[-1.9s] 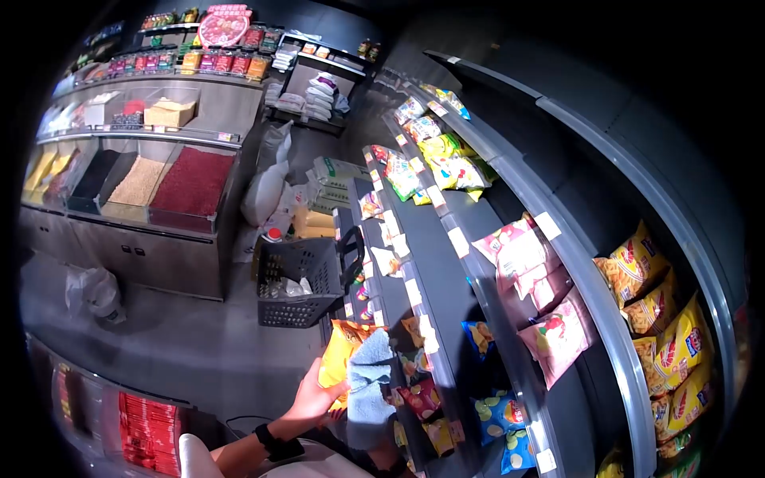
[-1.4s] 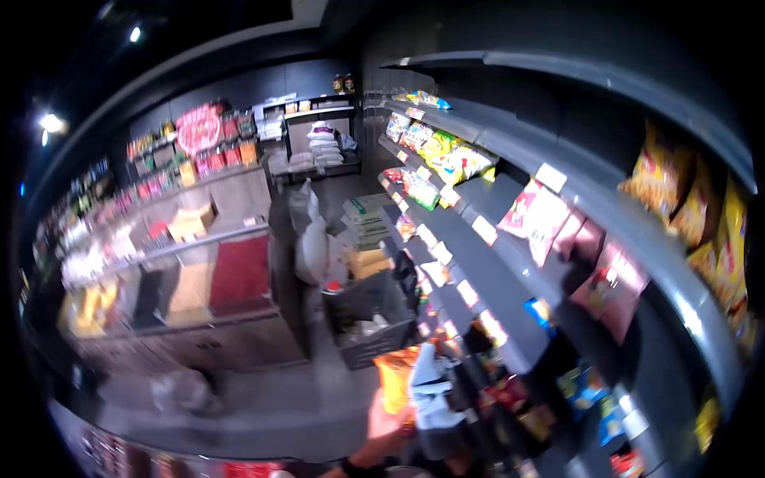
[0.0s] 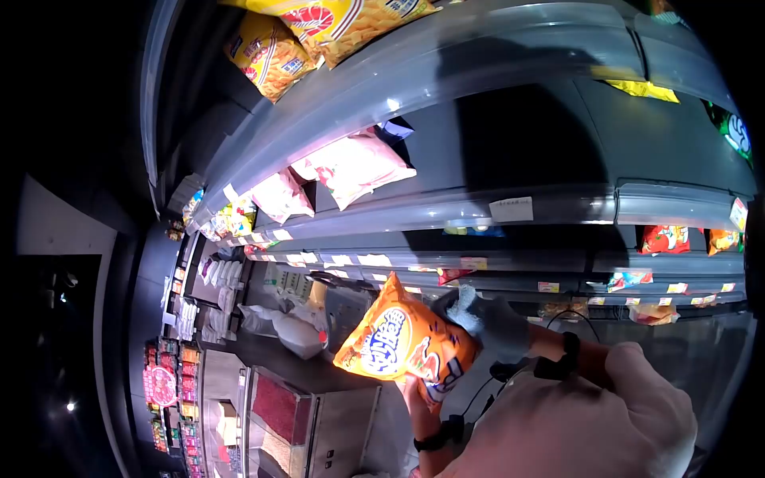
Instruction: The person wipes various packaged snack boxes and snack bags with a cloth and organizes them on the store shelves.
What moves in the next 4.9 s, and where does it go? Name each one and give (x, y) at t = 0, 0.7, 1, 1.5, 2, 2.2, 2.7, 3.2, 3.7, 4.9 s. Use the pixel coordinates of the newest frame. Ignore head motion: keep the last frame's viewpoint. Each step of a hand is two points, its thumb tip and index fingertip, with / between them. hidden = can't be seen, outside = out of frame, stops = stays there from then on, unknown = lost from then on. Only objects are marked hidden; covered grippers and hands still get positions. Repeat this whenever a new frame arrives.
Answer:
blue-grey cleaning cloth: (484, 320) (645, 310) (700, 303) (727, 338) (736, 314) (719, 307) (722, 288) hidden hidden hidden
orange Bugles snack bag: (406, 342) (535, 312) (589, 215) (645, 120) (651, 110) stops
left hand: (408, 375)/(410, 356) (559, 369)/(538, 330) (591, 304)/(585, 268) (648, 147)/(622, 102) (705, 330)/(716, 298) (694, 323)/(708, 302) (724, 319)/(734, 294) unknown
right hand: (461, 331)/(442, 311) (642, 288)/(623, 282) (719, 290)/(708, 259) unknown

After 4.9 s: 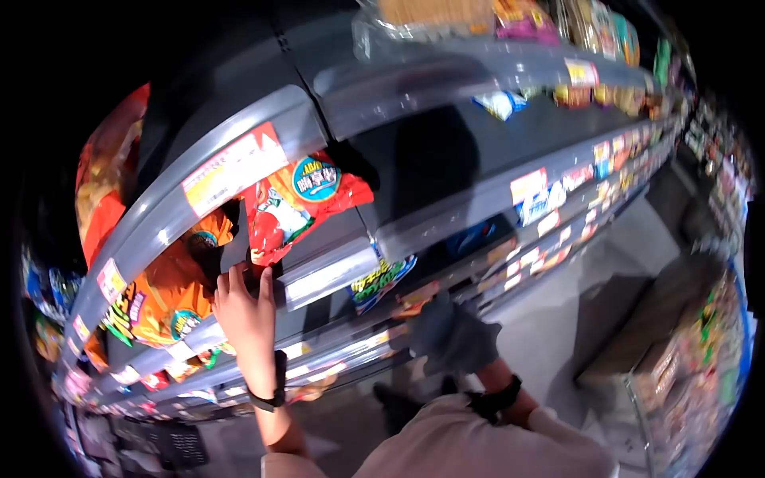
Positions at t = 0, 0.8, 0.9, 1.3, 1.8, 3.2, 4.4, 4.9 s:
blue-grey cleaning cloth: (453, 336) (479, 340) (467, 332) (434, 295) (420, 335) (338, 426) (396, 408) (378, 441)
red potato stick bag: (299, 206) (304, 276) (307, 278) (321, 312) (353, 344) (289, 409) (325, 422) (345, 434)
left hand: (262, 272)/(245, 269) (262, 381)/(276, 383) (274, 385)/(284, 385) (312, 383)/(283, 355) (339, 386)/(324, 362) (289, 453)/(271, 435) (302, 457)/(284, 435) (345, 442)/(339, 423)
right hand: (429, 331)/(429, 326) (479, 325)/(468, 323) (474, 318)/(461, 315) (428, 324)/(419, 311) (395, 357)/(388, 338) (337, 442)/(326, 424) (382, 402)/(382, 381) (360, 453)/(358, 425)

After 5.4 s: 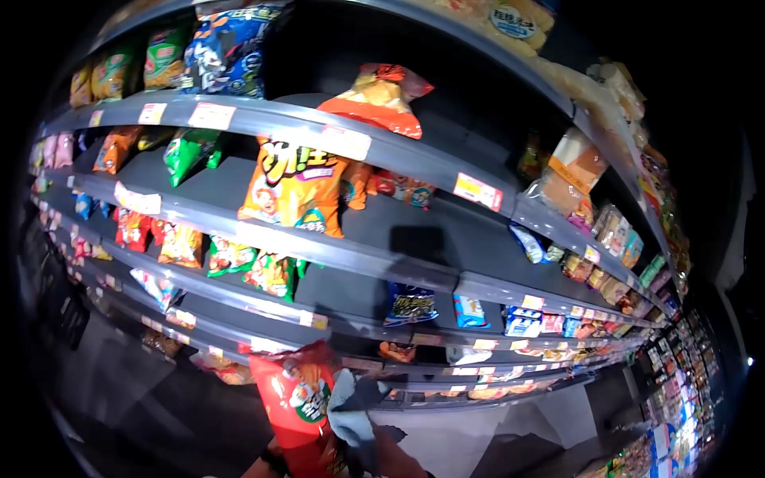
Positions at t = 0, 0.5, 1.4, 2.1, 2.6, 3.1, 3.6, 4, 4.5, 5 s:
blue-grey cleaning cloth: (354, 416) (350, 408) (356, 407) (399, 391) (450, 388) (470, 392) (514, 390) (552, 367) (566, 359) (584, 362)
red potato stick bag: (299, 406) (295, 421) (306, 378) (410, 249) (403, 201) (429, 213) stops
blue and white wafer pack: (522, 326) (522, 326) (522, 326) (522, 326) (522, 326) (522, 326) (522, 326) (522, 326) (526, 329) (546, 356)
left hand: (315, 395)/(318, 383) (307, 390)/(313, 380) (281, 350)/(278, 333) (423, 205)/(409, 198) (414, 166)/(404, 162) (464, 232)/(459, 207) (526, 345)/(531, 336) (538, 336)/(537, 322) (531, 332)/(531, 317) (562, 356)/(554, 349)
right hand: (351, 432)/(334, 420) (338, 421)/(335, 395) (363, 402)/(347, 401) (411, 388)/(402, 381) (460, 383)/(450, 378) (477, 389)/(465, 387) (528, 389)/(520, 381) (564, 371)/(559, 361) (574, 356)/(571, 349) (589, 358)/(586, 352)

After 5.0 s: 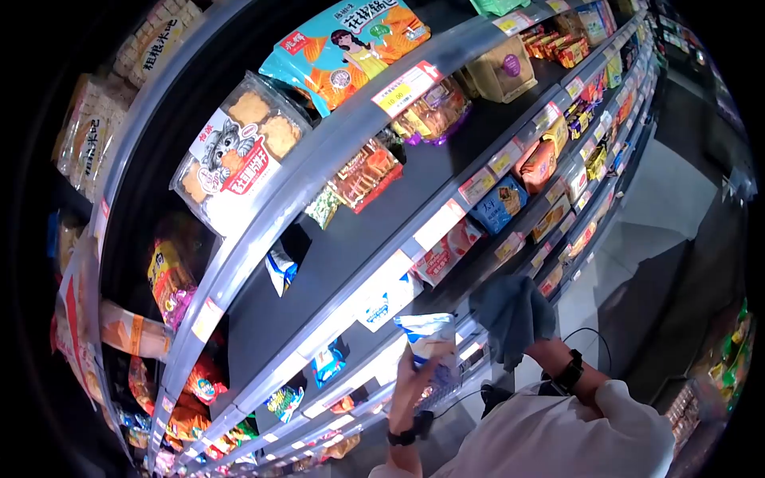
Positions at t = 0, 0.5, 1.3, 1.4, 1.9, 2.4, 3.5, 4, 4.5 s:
blue-grey cleaning cloth: (512, 315) (525, 334) (553, 322) (558, 317) (563, 322) (578, 313) (551, 330) (513, 362) (438, 396)
blue and white wafer pack: (430, 350) (482, 312) (521, 297) (524, 302) (524, 319) (546, 317) (528, 308) (487, 329) (412, 361)
left hand: (433, 356)/(423, 343) (495, 337)/(475, 330) (534, 322)/(530, 312) (544, 333)/(529, 314) (517, 338)/(536, 336) (550, 354)/(553, 334) (517, 349)/(527, 344) (488, 362)/(488, 347) (390, 371)/(420, 354)
right hand: (528, 289)/(507, 287) (515, 335)/(506, 309) (546, 298)/(541, 284) (556, 291)/(546, 279) (553, 284)/(554, 268) (564, 275)/(569, 267) (524, 303)/(524, 281) (484, 347)/(478, 321) (443, 419)/(426, 389)

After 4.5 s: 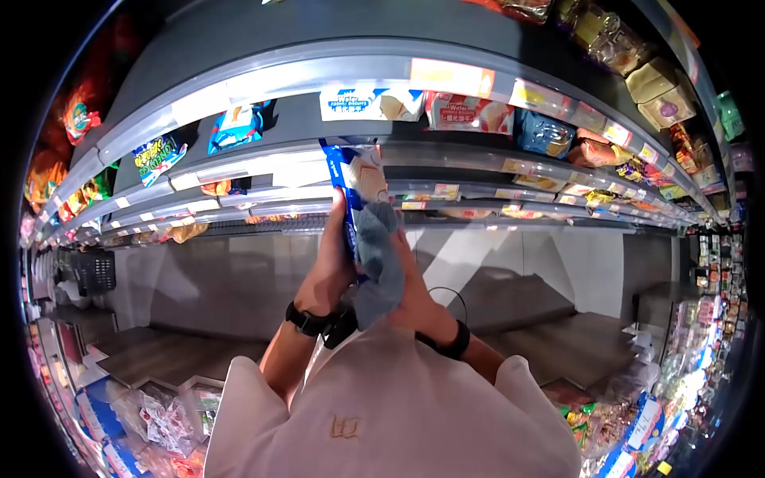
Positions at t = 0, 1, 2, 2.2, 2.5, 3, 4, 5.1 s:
blue-grey cleaning cloth: (378, 263) (391, 249) (469, 219) (477, 224) (496, 227) (534, 216) (567, 238) (637, 267)
blue and white wafer pack: (356, 191) (379, 122) stops
left hand: (337, 190)/(380, 192) (360, 146)/(352, 125) (443, 253)/(450, 225) (450, 258)/(460, 236) (467, 244)/(481, 227) (515, 233)/(519, 224) (591, 283)/(584, 280) (595, 166)/(600, 145)
right hand: (366, 295)/(369, 244) (382, 248)/(389, 228) (451, 226)/(454, 213) (467, 226)/(465, 214) (494, 224)/(483, 212) (528, 220)/(522, 207) (545, 211)/(548, 211) (635, 252)/(638, 244)

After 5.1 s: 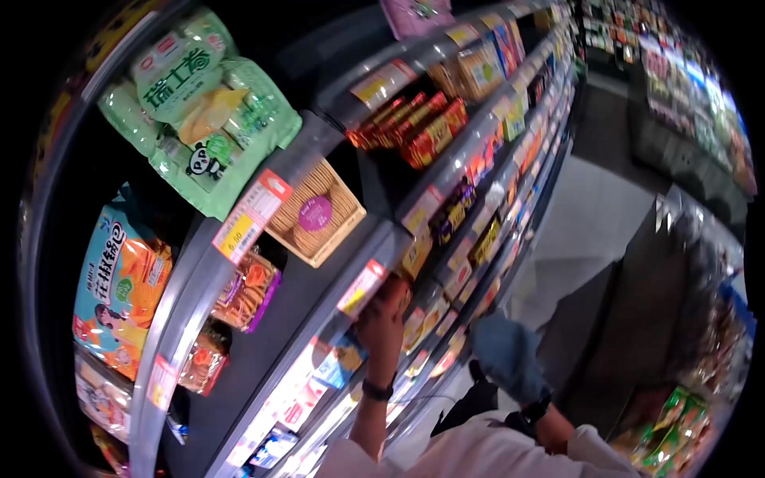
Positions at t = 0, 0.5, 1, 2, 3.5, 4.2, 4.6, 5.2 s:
blue-grey cleaning cloth: (508, 355) (481, 263) (467, 266) (487, 335) (447, 342) (445, 374) (414, 394) (413, 391)
orange-red cracker pack: (393, 296) (409, 303) (428, 311) (456, 341) (462, 380) (421, 392) (394, 405) (400, 421)
left hand: (396, 310)/(373, 297) (390, 317)/(382, 313) (441, 322)/(424, 342) (429, 352)/(426, 349) (465, 394)/(439, 363) (402, 406)/(391, 387) (412, 411)/(386, 403) (410, 423)/(410, 402)
right hand: (484, 353)/(482, 338) (459, 267)/(455, 256) (448, 278)/(444, 272) (453, 320)/(436, 324) (459, 363)/(444, 344) (438, 375)/(425, 363) (411, 417)/(388, 392) (417, 419)/(401, 407)

